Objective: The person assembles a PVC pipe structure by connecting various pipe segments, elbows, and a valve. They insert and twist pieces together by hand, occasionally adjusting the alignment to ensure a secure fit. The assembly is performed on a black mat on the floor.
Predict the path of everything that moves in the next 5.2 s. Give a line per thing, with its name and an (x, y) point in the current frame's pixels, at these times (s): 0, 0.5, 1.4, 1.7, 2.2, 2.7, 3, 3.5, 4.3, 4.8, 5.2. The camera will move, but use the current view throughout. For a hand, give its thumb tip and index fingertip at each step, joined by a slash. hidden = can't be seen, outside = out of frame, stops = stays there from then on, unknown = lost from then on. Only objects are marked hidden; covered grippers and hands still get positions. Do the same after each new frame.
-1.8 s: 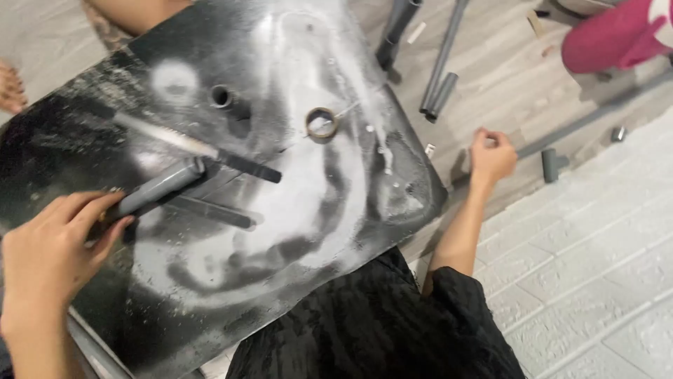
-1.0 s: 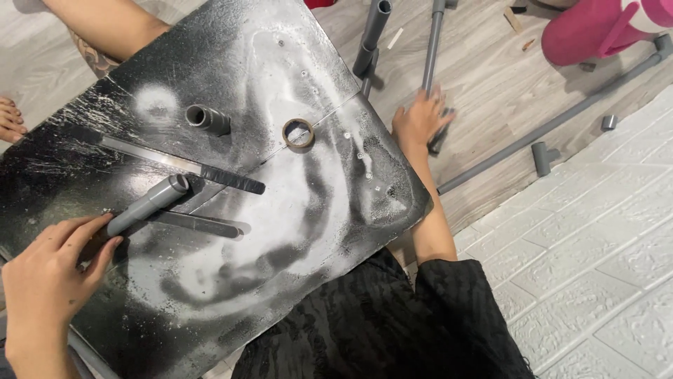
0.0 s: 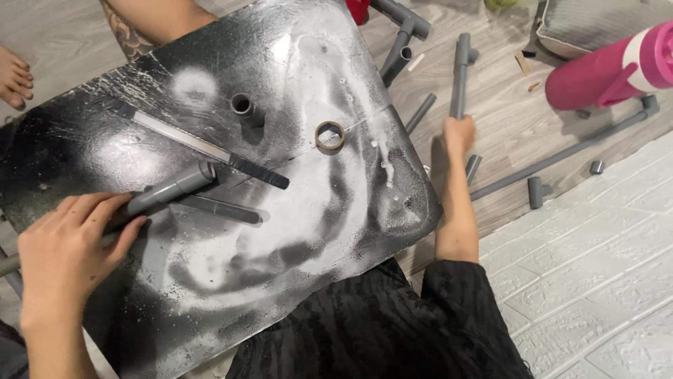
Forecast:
pipe with red-handled valve: (89, 223) (95, 230) (71, 243) (74, 244) (96, 263) (91, 267) (81, 268) (28, 256) (13, 227) outside outside
gray pipe with T-fitting: (459, 95) (463, 55) (336, 171) (302, 135) (362, 59) (356, 109) (340, 122) (298, 155) (261, 169) (256, 223) (238, 229)
left hand: (131, 215)/(114, 198) (146, 213)/(143, 185) (177, 214)/(160, 193) (171, 209)/(156, 177) (184, 224)/(174, 182) (174, 224)/(160, 183) (176, 221)/(165, 178) (113, 209)/(136, 180) (169, 178)/(162, 172) (101, 150)/(115, 155) (88, 139)/(86, 153)
right hand: (451, 125)/(456, 119) (475, 110)/(469, 92) (351, 175)/(343, 157) (351, 160)/(342, 138) (362, 68)/(357, 35) (360, 96)/(367, 83) (316, 122)/(333, 105) (276, 149)/(268, 141) (297, 233)/(292, 218) (376, 243)/(348, 196) (358, 232)/(334, 202)

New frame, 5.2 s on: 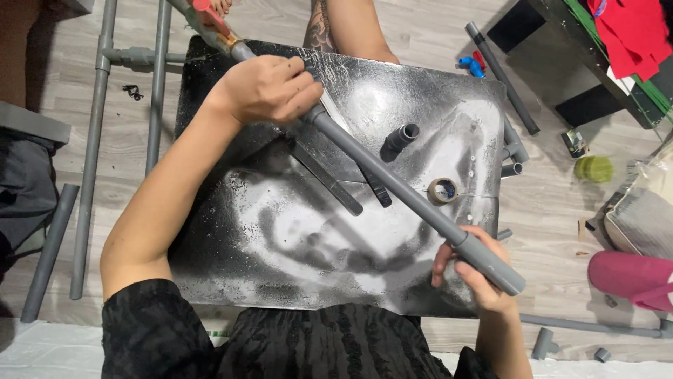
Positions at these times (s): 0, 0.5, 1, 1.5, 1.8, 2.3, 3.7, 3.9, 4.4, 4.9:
pipe with red-handled valve: (223, 37) (272, 16) (295, 7) (314, 5) (311, 5) (256, 15) (269, 48) (270, 50) (275, 44) (276, 53)
gray pipe with T-fitting: (421, 205) (404, 189) (374, 200) (363, 201) (360, 207) (564, 231) (533, 219) stops
branched pipe assembly with blue tap: (513, 151) (513, 151) (513, 151) (513, 151) (513, 151) (513, 151) (515, 152) (526, 153) (649, 228) (608, 199)
left hand: (315, 80)/(306, 88) (352, 46)/(300, 14) (355, 83)/(316, 39) (308, 69)/(333, 25) (333, 56)/(327, 3) (268, 52)/outside (256, 114)/(278, 97) (258, 113)/(277, 98) (261, 110)/(281, 94) (261, 119)/(281, 97)
right hand: (455, 267)/(446, 232) (425, 266)/(421, 261) (381, 266)/(380, 269) (369, 273)/(362, 274) (369, 282)/(372, 286) (599, 302)/(637, 291) (474, 175)/(486, 159) (516, 160)/(513, 158) outside outside/(668, 153)

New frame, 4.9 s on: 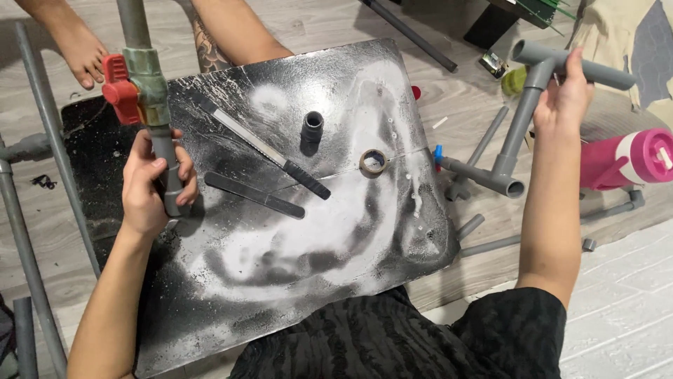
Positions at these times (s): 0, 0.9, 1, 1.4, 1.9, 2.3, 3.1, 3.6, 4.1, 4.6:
pipe with red-handled valve: (148, 89) (120, 84) (110, 85) (57, 98) (33, 106) (60, 101) (133, 95) (117, 97) (82, 160) (86, 202)
branched pipe assembly with blue tap: (520, 121) (505, 103) (501, 96) (490, 47) (406, 21) outside outside outside outside outside
left hand: (162, 161)/(176, 130) (188, 154)/(176, 113) (187, 154)/(174, 115) (167, 161)/(146, 130) (162, 161)/(133, 149) (182, 174)/(143, 146) (197, 169)/(183, 134) (176, 172)/(165, 116) (194, 164)/(166, 146) (185, 159)/(157, 143)
right hand: (583, 50)/(571, 55) (484, 78)/(496, 68) (478, 73)/(492, 54) (458, 50)/(455, 15) (337, 16)/(319, 13) outside (219, 23)/(203, 39) (194, 31)/(175, 34) (247, 12)/(242, 17) (262, 8)/outside

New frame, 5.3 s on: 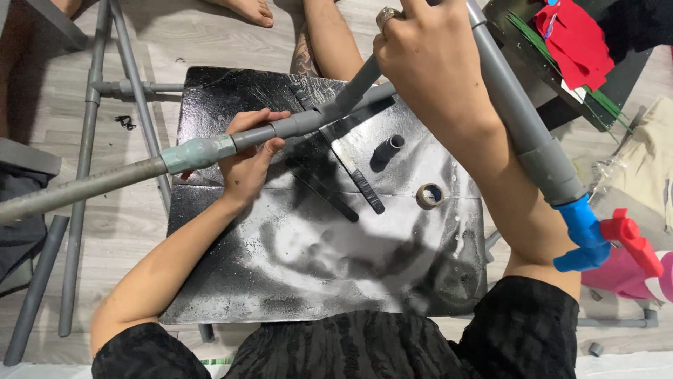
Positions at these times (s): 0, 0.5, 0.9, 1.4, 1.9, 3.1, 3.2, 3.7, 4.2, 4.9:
pipe with red-handled valve: (198, 154) (204, 156) (208, 183) (198, 195) (191, 197) (128, 132) (132, 121) (55, 125) (74, 68) (291, 69)
branched pipe assembly with blue tap: (468, 26) (470, 21) (459, 14) (425, 19) (413, 15) (484, 16) (483, 15) (510, 21) (555, 35) (649, 119)
left hand: (285, 143)/(267, 110) (293, 144)/(276, 114) (298, 144)/(302, 119) (297, 147)/(302, 125) (286, 140)/(290, 118) (263, 100)/(267, 106) (270, 110)/(276, 114) (241, 89)/(231, 86) (241, 87)/(234, 72) (240, 108)/(233, 80)
right hand: (392, 39)/(392, 39) (390, 44)/(393, 41) (383, 37)/(383, 36) (366, 51)/(362, 50) (364, 32)/(346, 9) (419, 6)/outside (425, 13)/outside (451, 8)/outside outside (461, 13)/outside

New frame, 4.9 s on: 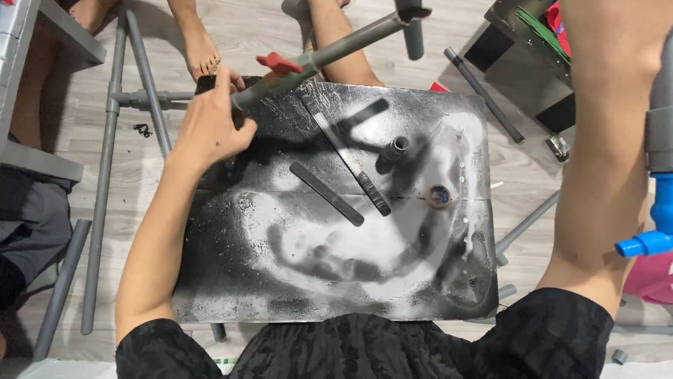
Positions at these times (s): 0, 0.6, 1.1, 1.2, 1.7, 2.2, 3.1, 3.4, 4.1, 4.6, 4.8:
pipe with red-handled valve: (292, 74) (369, 83) (376, 132) (376, 135) (356, 97) (362, 94) (376, 224) (358, 230) stops
branched pipe assembly with blue tap: (660, 116) (618, 68) (512, 43) (505, 36) (287, 51) (238, 35) (213, 48) (239, 46) (470, 21) (386, 25) (336, 28)
left hand: (243, 113)/(236, 86) (313, 115)/(295, 81) (321, 118)/(312, 85) (323, 121)/(310, 92) (278, 106)/(267, 93) (267, 105)/(265, 88) (252, 82)/(248, 60) (273, 96)/(284, 79) (346, 167)/(354, 158) (364, 159)/(428, 91) (337, 50)/(343, 101)
right hand: (459, 12)/outside outside outside outside (388, 11)/outside (418, 107)/(424, 86) (363, 229)/(379, 189) (344, 242)/(353, 194) (324, 162)/(325, 136) (345, 198)/(352, 156) (333, 197)/(370, 171)

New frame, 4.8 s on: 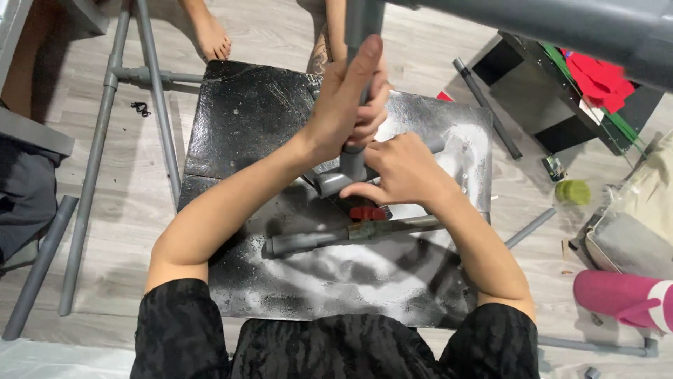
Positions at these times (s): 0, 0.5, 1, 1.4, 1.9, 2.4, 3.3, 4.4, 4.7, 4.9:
pipe with red-handled valve: (364, 231) (364, 231) (364, 231) (364, 231) (367, 223) (458, 195) (479, 174) (381, 229) (380, 223) (380, 223)
branched pipe assembly with blue tap: (365, 26) (359, 34) (338, 35) (327, 43) (232, 37) (216, 32) (248, 40) (236, 41) (265, 37) (296, 46)
left hand: (372, 47)/(367, 97) (381, 79)/(368, 121) (366, 79)/(358, 102) (350, 119)/(344, 103) (276, 96)/(267, 78) (252, 87)/(243, 64) (278, 109)/(275, 84) (274, 102)/(263, 81) (301, 119)/(290, 105) (343, 142)/(329, 113)
right hand: (342, 193)/(380, 171) (328, 193)/(366, 172) (340, 159)/(365, 139) (337, 159)/(370, 143) (344, 232)/(342, 211) (427, 185)/(416, 181) (454, 169)/(433, 161) (366, 233)/(348, 214) (367, 206)/(357, 200) (366, 164)/(351, 148)

